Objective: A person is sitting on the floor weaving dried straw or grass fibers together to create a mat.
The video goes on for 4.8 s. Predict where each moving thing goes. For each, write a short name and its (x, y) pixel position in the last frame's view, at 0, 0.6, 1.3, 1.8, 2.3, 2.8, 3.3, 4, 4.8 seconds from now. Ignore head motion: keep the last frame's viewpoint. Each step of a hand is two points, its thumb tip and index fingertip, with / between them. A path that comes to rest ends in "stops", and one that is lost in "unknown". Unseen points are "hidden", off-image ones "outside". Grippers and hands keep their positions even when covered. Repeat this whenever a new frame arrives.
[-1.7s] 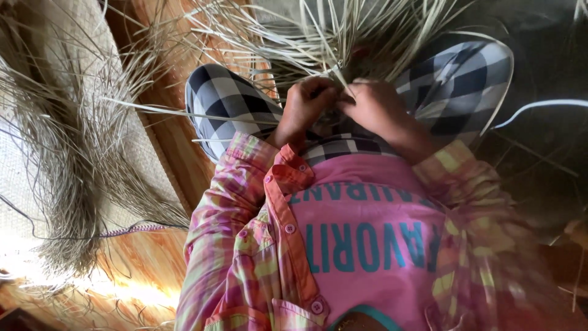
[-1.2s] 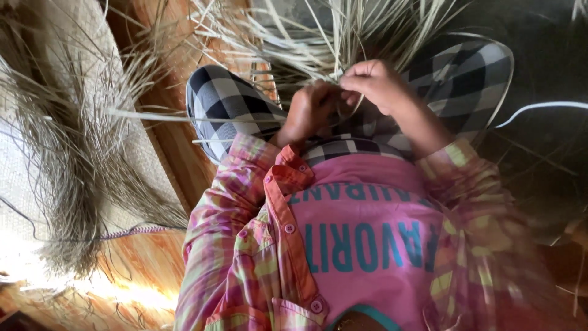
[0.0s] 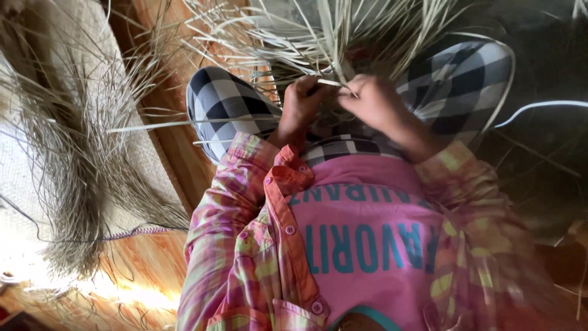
left hand: (332, 92)/(329, 89) (334, 90)/(332, 86) (339, 92)/(339, 87) (336, 96)/(340, 84) (334, 95)/(331, 90) (332, 91)/(329, 76) stops
right hand: (340, 98)/(347, 98) (348, 98)/(344, 90) (340, 98)/(350, 99) (341, 87)/(340, 82) (338, 80)/(342, 77) (345, 88)/(345, 78) (338, 97)/(347, 96) (348, 91)/(349, 92) (349, 96)/(354, 95)

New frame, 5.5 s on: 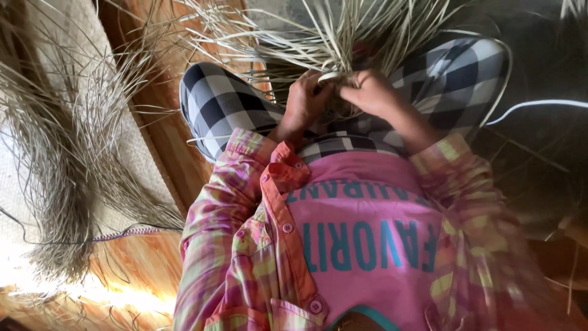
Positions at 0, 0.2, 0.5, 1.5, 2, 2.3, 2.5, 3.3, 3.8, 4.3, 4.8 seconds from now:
partly woven straw piece with long loose strands: (341, 53) (334, 54) (330, 55) (336, 55) (339, 51) (341, 59) (335, 56) (329, 50) (327, 48) (339, 46) (327, 54)
left hand: (330, 90)/(331, 76) (332, 93)/(332, 80) (332, 93)/(330, 90) (327, 84)/(322, 86) (325, 84)/(317, 84) unknown
right hand: (346, 91)/(347, 99) (340, 78)/(347, 85) (339, 63)/(341, 59) (341, 98)/(340, 89) (325, 120)/(331, 95) (332, 114)/(342, 110) (332, 108)/(343, 104) (333, 78)/(326, 66) (325, 72)/(323, 64) (250, 146)/(253, 152) (239, 169)/(246, 171)

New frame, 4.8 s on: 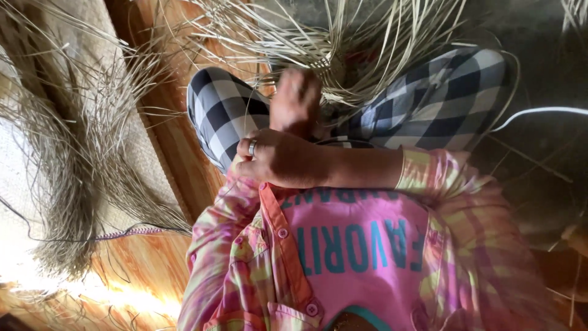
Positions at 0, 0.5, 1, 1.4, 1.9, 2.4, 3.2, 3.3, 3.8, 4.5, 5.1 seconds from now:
left hand: (320, 89)/(322, 81) (320, 79)/(319, 70) (323, 86)/(323, 80) (327, 89)/(329, 83) (330, 92)/(331, 83) (333, 93)/(335, 89) (327, 89)/(329, 89) (336, 93)/(331, 91) (337, 92)/(337, 83) (332, 92)/(332, 81) (337, 92)/(334, 85)
right hand: (242, 166)/(248, 168) (330, 54)/(326, 37) (334, 63)/(328, 36) (332, 59)/(335, 44) (337, 82)/(335, 73) (340, 106)/(348, 103) (339, 104)/(343, 96) (342, 103)/(344, 96) (342, 94)/(344, 94) (336, 63)/(341, 67) (341, 111)/(344, 108)

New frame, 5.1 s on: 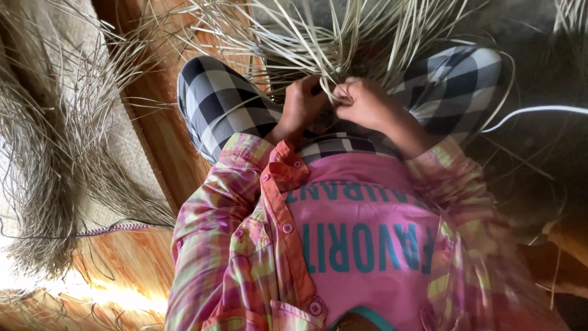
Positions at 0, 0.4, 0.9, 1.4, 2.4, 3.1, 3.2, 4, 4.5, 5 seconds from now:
left hand: (333, 92)/(331, 86) (335, 92)/(334, 83) (337, 90)/(335, 83) (332, 95)/(331, 91) (329, 88)/(328, 75) (327, 90)/(327, 80) (329, 93)/(327, 78) (324, 84)/(322, 76) (331, 86)/(327, 78) (327, 88)/(331, 71)
right hand: (338, 111)/(341, 109) (343, 101)/(350, 104) (349, 94)/(348, 99) (341, 69)/(335, 56) (346, 91)/(349, 97) (341, 67)/(345, 62) (338, 74)/(340, 70) (339, 87)/(342, 84) (349, 85)/(355, 93) (339, 83)/(343, 92)

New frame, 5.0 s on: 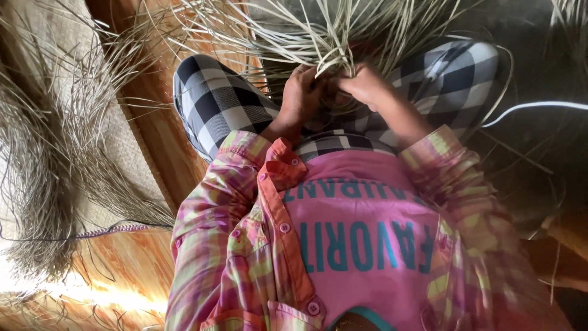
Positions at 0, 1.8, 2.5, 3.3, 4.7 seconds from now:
partly woven straw piece with long loose strands: (336, 49) (329, 52) (322, 44) (328, 52) (335, 54)
left hand: (323, 86)/(327, 69) (322, 75)/(326, 72) (320, 68)/(320, 61) (321, 65)/(314, 62) (330, 96)/(330, 91)

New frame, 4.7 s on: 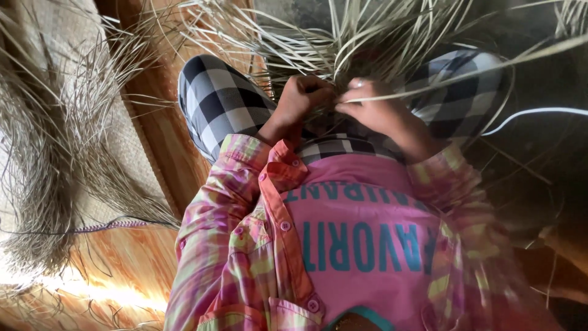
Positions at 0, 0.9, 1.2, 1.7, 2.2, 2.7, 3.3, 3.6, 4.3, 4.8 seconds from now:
left hand: (332, 96)/(332, 92) (328, 93)/(331, 85) (329, 90)/(330, 83) (334, 88)/(332, 80) (330, 89)/(329, 83) (331, 92)/(329, 87) (336, 85)/(330, 83) (339, 92)/(333, 85) (336, 90)/(330, 81) (332, 87)/(329, 81)
right hand: (340, 112)/(343, 108) (343, 83)/(345, 73) (341, 96)/(343, 92) (343, 99)/(349, 110) (343, 70)/(344, 79) (335, 83)/(343, 82) (339, 95)/(344, 99) (345, 82)/(346, 76) (342, 80)/(355, 79) (344, 99)/(356, 92)

